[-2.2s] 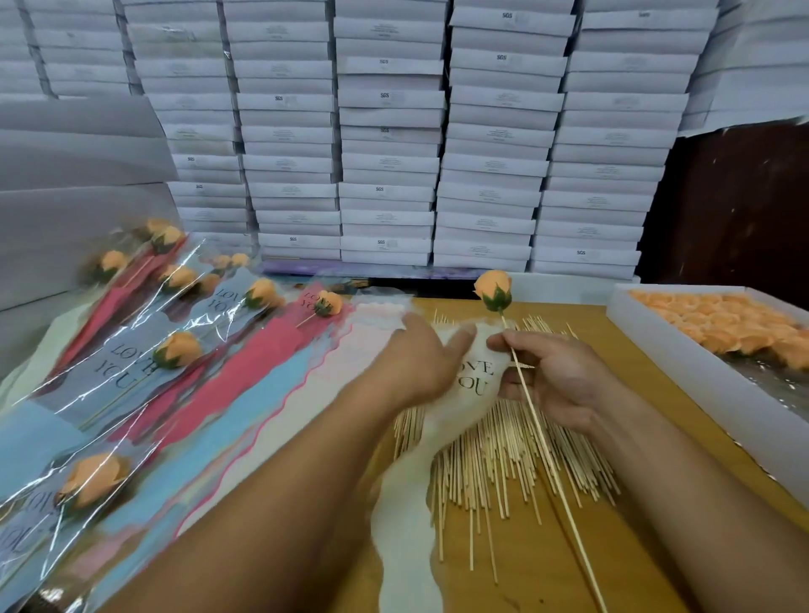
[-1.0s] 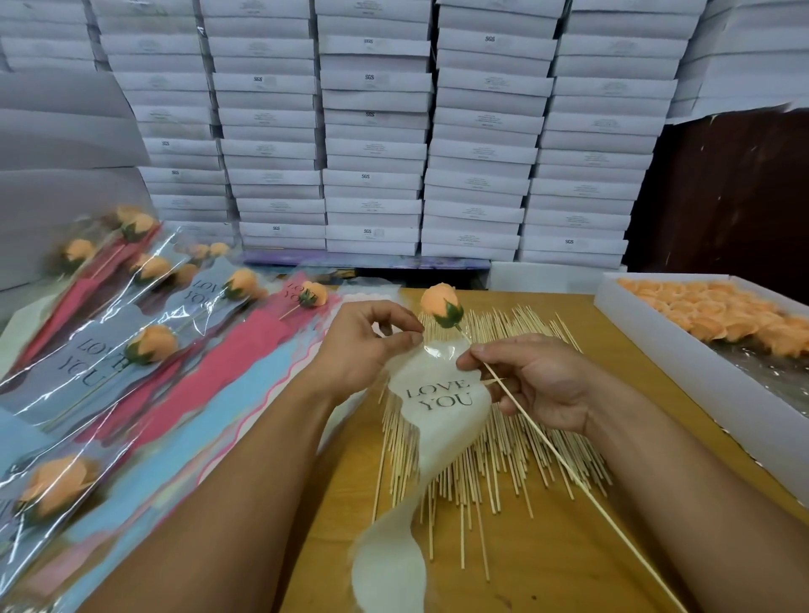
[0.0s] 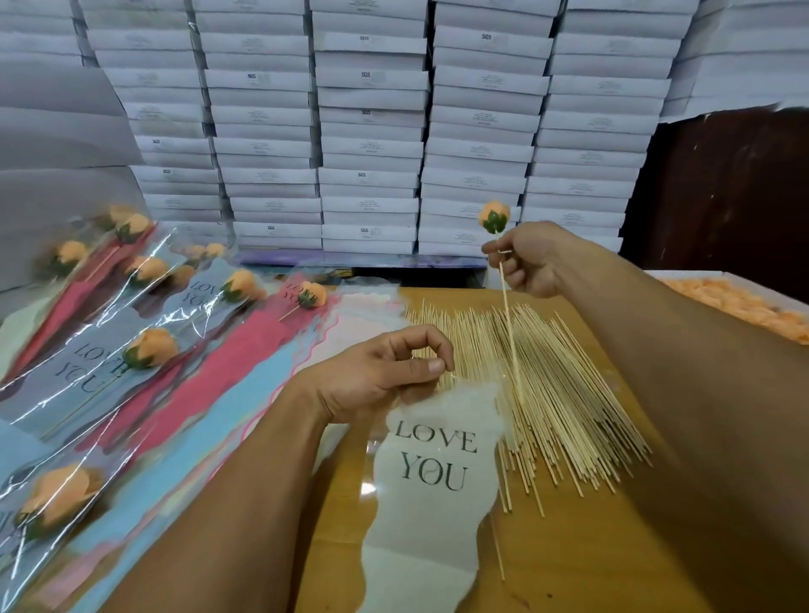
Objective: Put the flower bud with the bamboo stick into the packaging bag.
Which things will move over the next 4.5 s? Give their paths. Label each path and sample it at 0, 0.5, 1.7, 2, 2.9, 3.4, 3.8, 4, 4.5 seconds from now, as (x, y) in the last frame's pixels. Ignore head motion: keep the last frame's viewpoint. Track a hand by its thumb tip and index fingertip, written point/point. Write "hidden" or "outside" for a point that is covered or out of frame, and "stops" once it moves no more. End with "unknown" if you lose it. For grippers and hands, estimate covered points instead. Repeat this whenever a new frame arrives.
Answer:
orange rose on bamboo stick: (494, 220) (518, 191) (461, 277) (470, 301) (459, 382) (422, 363) (379, 329) (379, 318) (464, 289)
clear bag with cream LOVE YOU insert: (427, 506) (437, 519) (450, 492) (435, 499) (455, 505) (449, 485) (438, 458) (442, 450) (436, 431)
left hand: (444, 369)/(449, 368) (447, 378)/(452, 381) (441, 348)/(447, 342) (452, 357)/(454, 350) (455, 336)/(458, 331) (407, 306)/(414, 305) (352, 283)/(359, 285) (354, 273)/(353, 272) (423, 386)/(411, 409)
right hand: (500, 254)/(487, 250) (510, 230)/(501, 228) (449, 334)/(434, 343) (481, 288)/(456, 304) (477, 283)/(456, 360) (447, 338)/(444, 381) (422, 457)/(432, 467) (422, 444)/(422, 441) (424, 374)/(420, 375)

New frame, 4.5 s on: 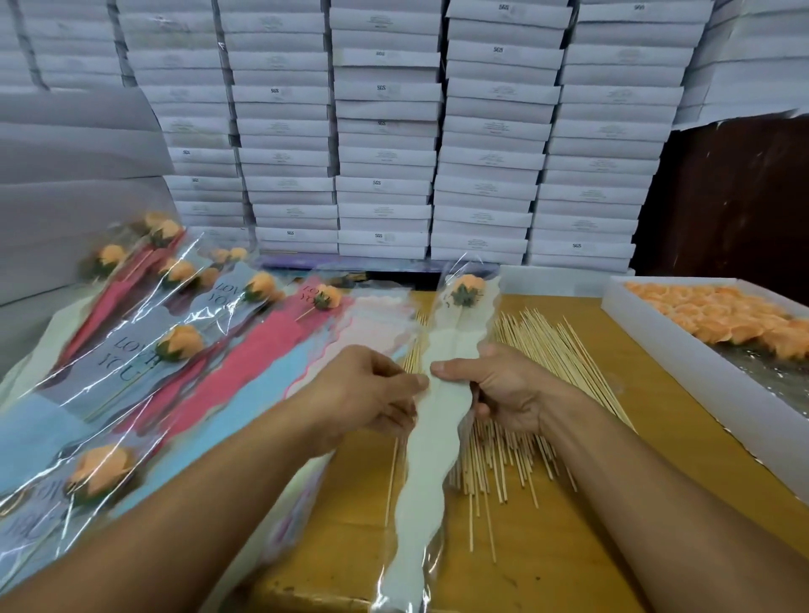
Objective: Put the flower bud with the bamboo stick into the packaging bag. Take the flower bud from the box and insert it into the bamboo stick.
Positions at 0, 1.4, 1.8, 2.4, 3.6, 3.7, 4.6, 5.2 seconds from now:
orange rose on bamboo stick: (466, 292) hidden hidden (132, 245) stops
clear bag with cream LOVE YOU insert: (436, 423) hidden hidden (152, 269) stops
right hand: (428, 371)/(425, 373) (434, 367)/(429, 384) (436, 365)/(430, 382) (458, 343)/(448, 357) (554, 322)/(566, 328) (591, 295)/(600, 301) (691, 316)/(686, 317) (690, 268)/(680, 260)

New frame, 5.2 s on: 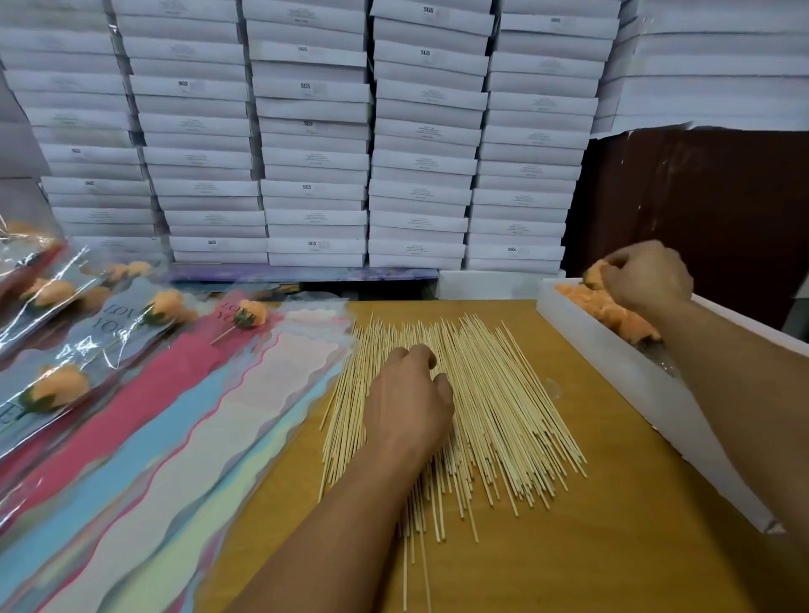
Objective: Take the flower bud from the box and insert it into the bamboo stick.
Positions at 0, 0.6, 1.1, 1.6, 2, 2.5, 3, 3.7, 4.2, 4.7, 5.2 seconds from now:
orange flower bud: (599, 274) (435, 349) (400, 339) (400, 338) (399, 334) (391, 328) (380, 313) (379, 312) (380, 319) (388, 317) (402, 317)
bamboo stick: hidden hidden hidden hidden (493, 445) (522, 465) (502, 466) (508, 471) (511, 471) (520, 464) (513, 466)
clear bag with pale wavy insert: (196, 461) (196, 461) (196, 461) (196, 461) (196, 461) (196, 461) (196, 461) (196, 461) (196, 461) (196, 461) (215, 457)
left hand: (439, 365)/(431, 353) (450, 352)/(441, 330) (400, 332)/(403, 331) (398, 329)/(383, 317) (397, 328)/(388, 323) (385, 322)/(399, 328) (375, 306)/(387, 309) (374, 306)/(387, 310) (374, 308)/(373, 309) (367, 327)/(358, 332) (287, 378)/(277, 382)
right hand: (613, 270)/(605, 263) (441, 325)/(438, 337) (449, 378)/(468, 376) (465, 370)/(465, 381) (454, 342)/(440, 353) (440, 352)/(413, 344) (417, 363)/(384, 318) (419, 363)/(384, 316) (416, 363)/(386, 354) (428, 359)/(406, 369) (435, 358)/(415, 369)

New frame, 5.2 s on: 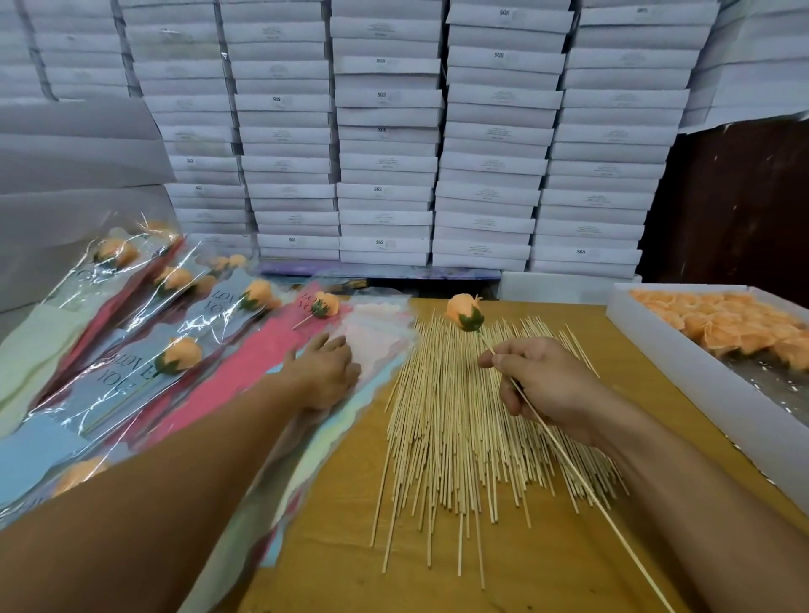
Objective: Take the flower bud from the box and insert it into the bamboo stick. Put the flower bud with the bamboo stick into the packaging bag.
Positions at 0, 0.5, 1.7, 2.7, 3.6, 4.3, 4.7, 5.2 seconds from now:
orange flower bud: (465, 312) (460, 317) (465, 286) (462, 303) (547, 229) (514, 240) (466, 272) (488, 306)
bamboo stick: (570, 464) (560, 466) (541, 456) (500, 457) (519, 327) (498, 337) (468, 375) (464, 453)
clear bag with pale wavy insert: (297, 423) (312, 433) (508, 472) (491, 464) (420, 503) (450, 518) (481, 499) (466, 490)
left hand: (356, 363)/(346, 367) (349, 364)/(351, 377) (457, 327)/(402, 287) (454, 364)/(450, 364) (468, 395)/(473, 394) (471, 396)/(472, 395) (464, 365)/(458, 365) (478, 370)/(469, 365)
right hand: (495, 353)/(476, 363) (490, 358)/(470, 365) (483, 352)/(475, 363) (469, 379)/(463, 388) (530, 269)/(522, 268) (505, 282)/(496, 283) (458, 329)/(447, 340) (497, 311)/(479, 324)

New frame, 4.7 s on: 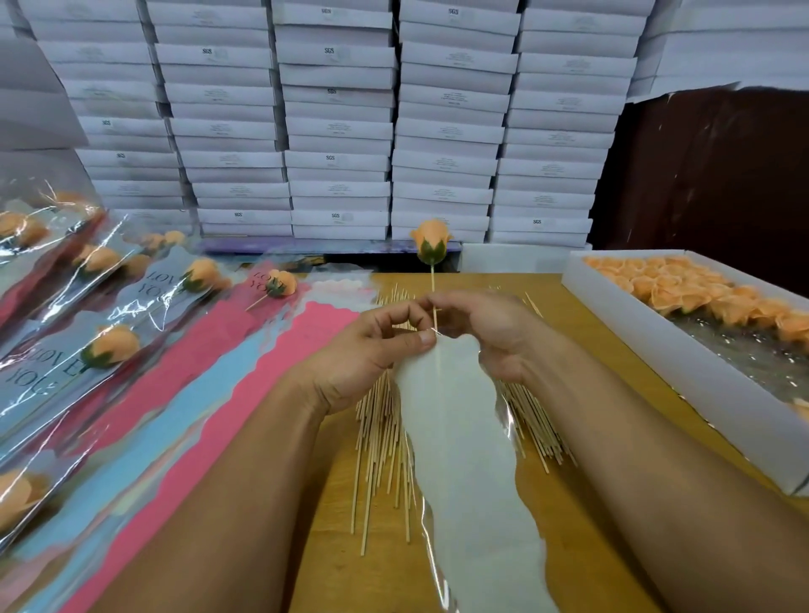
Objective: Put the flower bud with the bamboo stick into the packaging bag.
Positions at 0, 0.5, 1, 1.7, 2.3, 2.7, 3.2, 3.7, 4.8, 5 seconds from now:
orange flower bud: (432, 241) (455, 276) (447, 311) (445, 320) (443, 328) (475, 298) (365, 238) (11, 165) (22, 220) (22, 220)
bamboo stick: (437, 348) (437, 425) (459, 448) hidden hidden hidden hidden hidden hidden hidden
clear bag with pale wavy insert: (468, 474) (447, 468) (470, 475) (406, 469) (411, 461) (379, 445) (260, 419) outside outside outside
left hand: (435, 337)/(428, 338) (449, 342)/(440, 337) (451, 346)/(443, 341) (429, 319)/(425, 322) (435, 307)/(412, 305) (430, 369)/(413, 375) (281, 358)/(279, 338) outside (44, 318)/outside (38, 314)/outside
right hand: (426, 301)/(415, 313) (465, 281)/(446, 295) (453, 303)/(444, 302) (430, 308)/(422, 343) (448, 335)/(457, 300) (488, 314)/(517, 285) (487, 293)/(492, 290) (473, 310)/(490, 286) (462, 324)/(474, 297) (459, 323)/(472, 300)

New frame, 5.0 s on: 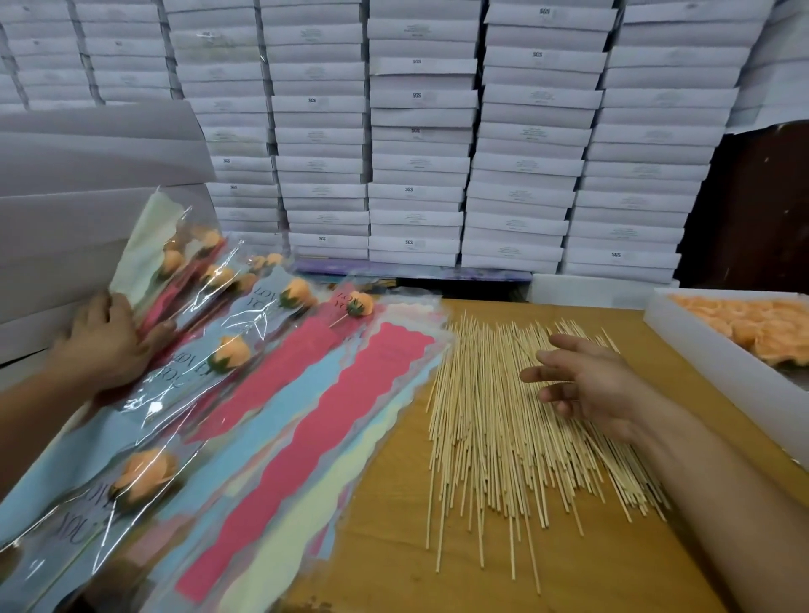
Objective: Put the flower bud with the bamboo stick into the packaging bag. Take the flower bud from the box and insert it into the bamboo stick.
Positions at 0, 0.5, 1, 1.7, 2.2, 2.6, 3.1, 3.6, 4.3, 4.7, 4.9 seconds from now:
clear bag with pale wavy insert: (130, 288) (208, 231) stops
orange flower bud: hidden hidden hidden hidden hidden hidden (535, 350) (501, 339) (486, 327) (459, 300) (463, 296)
bamboo stick: hidden hidden hidden hidden hidden hidden hidden hidden (608, 456) (560, 471) (559, 472)
left hand: (173, 318)/(118, 311) (238, 277)/(197, 242) (551, 352)/(530, 350) (532, 359)/(525, 351) (540, 360)/(534, 353) (549, 358)/(533, 345) (543, 357)/(540, 360) (513, 331)/(476, 311) (487, 324)/(484, 324) (452, 291)/(472, 301) (459, 287)/(474, 297)
right hand: (534, 355)/(546, 333) (540, 351)/(550, 330) (564, 355)/(563, 344) (755, 335)/(761, 337) (756, 349)/(781, 352) (702, 289)/(708, 289) (532, 326)/(532, 335) (530, 348)/(539, 353) (546, 348)/(526, 333) (494, 365)/(467, 313) (495, 369)/(469, 315)

